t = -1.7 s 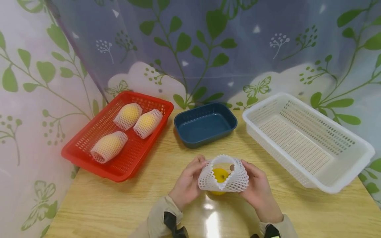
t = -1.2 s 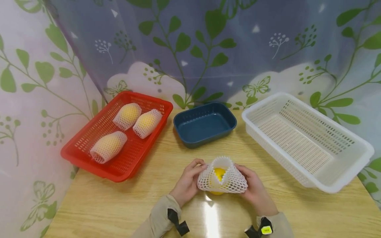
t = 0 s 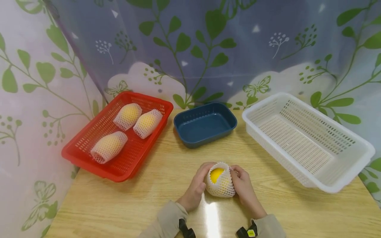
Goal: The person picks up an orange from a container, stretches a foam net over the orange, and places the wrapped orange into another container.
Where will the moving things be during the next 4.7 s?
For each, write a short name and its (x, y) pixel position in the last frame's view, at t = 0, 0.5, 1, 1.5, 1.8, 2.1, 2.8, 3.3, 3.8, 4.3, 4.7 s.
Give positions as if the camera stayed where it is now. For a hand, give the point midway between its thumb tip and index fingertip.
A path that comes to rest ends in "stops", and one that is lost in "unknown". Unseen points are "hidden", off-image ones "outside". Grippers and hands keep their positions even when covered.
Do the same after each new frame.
orange: (219, 180) (219, 179) (213, 175) (214, 174) (213, 174) (212, 173) (214, 175) (216, 173) (218, 171) stops
white foam net: (220, 180) (220, 179) (214, 175) (216, 175) (215, 175) (214, 174) (216, 180) (217, 178) (218, 176) stops
left hand: (212, 169) (222, 176) (216, 171) (216, 172) (214, 172) (213, 173) (215, 173) (213, 169) (211, 165) (207, 163) (207, 163)

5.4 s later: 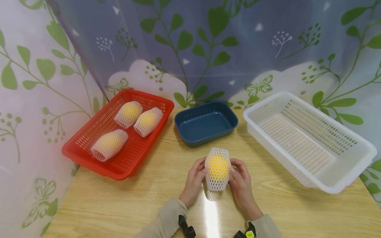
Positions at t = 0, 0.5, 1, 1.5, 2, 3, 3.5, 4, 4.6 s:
orange: (218, 167) (214, 169) (212, 169) (214, 168) (216, 168) (202, 169) (176, 165) (133, 141) (127, 135)
white foam net: (217, 170) (214, 172) (212, 171) (214, 171) (216, 170) (202, 173) (176, 169) (133, 146) (126, 139)
left hand: (207, 160) (208, 161) (210, 162) (209, 162) (210, 162) (204, 162) (179, 159) (140, 138) (132, 131)
right hand: (227, 162) (223, 166) (223, 167) (223, 166) (224, 166) (219, 164) (202, 158) (173, 144) (148, 143)

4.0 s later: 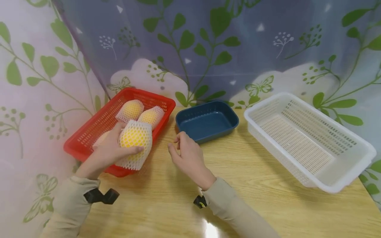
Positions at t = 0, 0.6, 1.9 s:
orange: (135, 139) (128, 133) (138, 140)
white foam net: (135, 144) (127, 137) (136, 143)
left hand: (141, 136) (133, 129) (142, 138)
right hand: (174, 142) (150, 142) (154, 145)

